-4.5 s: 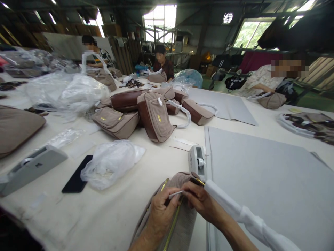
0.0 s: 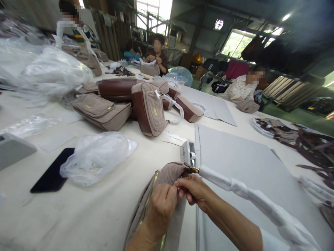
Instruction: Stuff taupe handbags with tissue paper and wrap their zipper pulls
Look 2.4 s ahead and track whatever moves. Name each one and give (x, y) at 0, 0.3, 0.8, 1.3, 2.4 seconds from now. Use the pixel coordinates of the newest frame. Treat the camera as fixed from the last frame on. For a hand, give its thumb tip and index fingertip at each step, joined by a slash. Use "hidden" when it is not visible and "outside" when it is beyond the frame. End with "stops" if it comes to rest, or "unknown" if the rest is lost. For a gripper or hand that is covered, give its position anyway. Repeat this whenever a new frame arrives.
taupe handbag with wrapped strap: (161, 213) (161, 212) (162, 215) (163, 216) (160, 222)
small white paper sleeve: hidden (175, 186) (177, 186) (173, 188) (169, 192)
left hand: (174, 190)/(176, 198) (173, 189)/(175, 180) (174, 190)/(177, 188) (175, 188)/(175, 186) (173, 186)/(174, 185)
right hand: (177, 183)/(178, 189) (177, 186)/(178, 188) (179, 196)/(180, 191) (174, 189)/(178, 191) (172, 188)/(169, 183)

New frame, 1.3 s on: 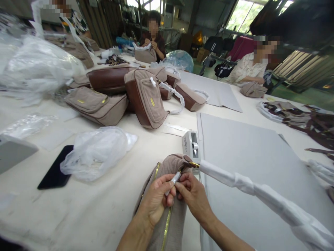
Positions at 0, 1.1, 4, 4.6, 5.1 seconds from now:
taupe handbag with wrapped strap: (164, 209) (162, 215) (157, 182) (154, 193) (155, 197)
small white paper sleeve: hidden hidden (79, 170) (70, 190) (140, 206)
left hand: (176, 182)/(176, 178) (173, 180)/(175, 178) (81, 166)/(85, 168) (75, 186)/(79, 187) (147, 208)/(146, 193)
right hand: (175, 182)/(180, 184) (173, 181)/(170, 176) (154, 199)/(150, 187) (153, 200)/(150, 188) (150, 196)/(149, 203)

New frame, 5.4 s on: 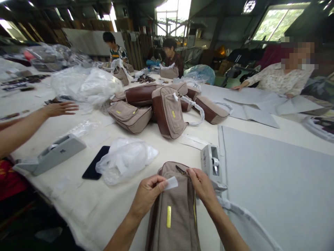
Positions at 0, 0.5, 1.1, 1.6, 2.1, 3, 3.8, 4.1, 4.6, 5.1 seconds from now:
taupe handbag with wrapped strap: (174, 209) (176, 202) (179, 202) (179, 201) (178, 200) (180, 202) (180, 200) (179, 201) (177, 201) (171, 202)
small white paper sleeve: (170, 183) (171, 171) (174, 171) (172, 171) (172, 170) (183, 170) (182, 170) (178, 166) (179, 164) (173, 164)
left hand: (168, 182)/(168, 186) (169, 171)/(169, 174) (170, 170)/(172, 170) (170, 170)/(171, 172) (169, 169)/(171, 169) (180, 170)/(184, 169) (181, 166)/(176, 169) (181, 160)/(177, 167) (181, 164)/(179, 166) (174, 162)/(172, 166)
right hand: (188, 170)/(186, 177) (186, 171)/(185, 171) (183, 172)/(181, 174) (189, 172)/(188, 174) (183, 172)/(179, 169) (190, 171)/(184, 160) (185, 165)/(181, 166) (183, 170)/(183, 170) (183, 169)/(184, 171) (176, 168)/(176, 168)

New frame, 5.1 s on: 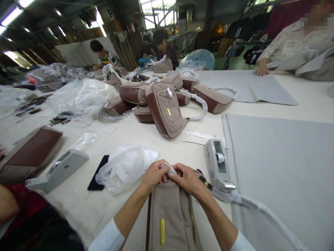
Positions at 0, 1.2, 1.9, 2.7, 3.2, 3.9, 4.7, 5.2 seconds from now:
small white paper sleeve: (170, 169) (163, 173) (163, 176) (163, 182) (162, 181) (161, 182) (165, 183) (166, 182)
piece of clear tape: hidden hidden hidden hidden (230, 184) (228, 200) (165, 181) (167, 182)
left hand: (170, 167)/(169, 171) (165, 174)/(166, 174) (162, 177)/(165, 176) (165, 182)/(163, 186) (165, 181)/(163, 184) (164, 182)/(163, 183) (162, 189)/(167, 187) (162, 188)/(166, 182)
right hand: (172, 173)/(174, 173) (169, 175)/(166, 177) (168, 177)/(168, 180) (218, 174)/(215, 173) (231, 180)/(237, 185) (229, 203)/(235, 210) (166, 182)/(168, 185) unknown

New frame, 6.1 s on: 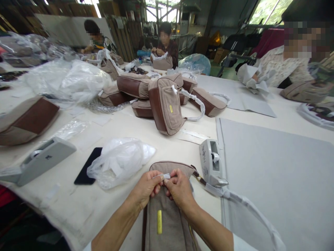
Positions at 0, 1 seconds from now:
small white paper sleeve: (166, 176) (160, 170)
left hand: (165, 176)/(162, 182) (162, 167)/(161, 177)
right hand: (166, 180)/(171, 176) (165, 173)/(163, 173)

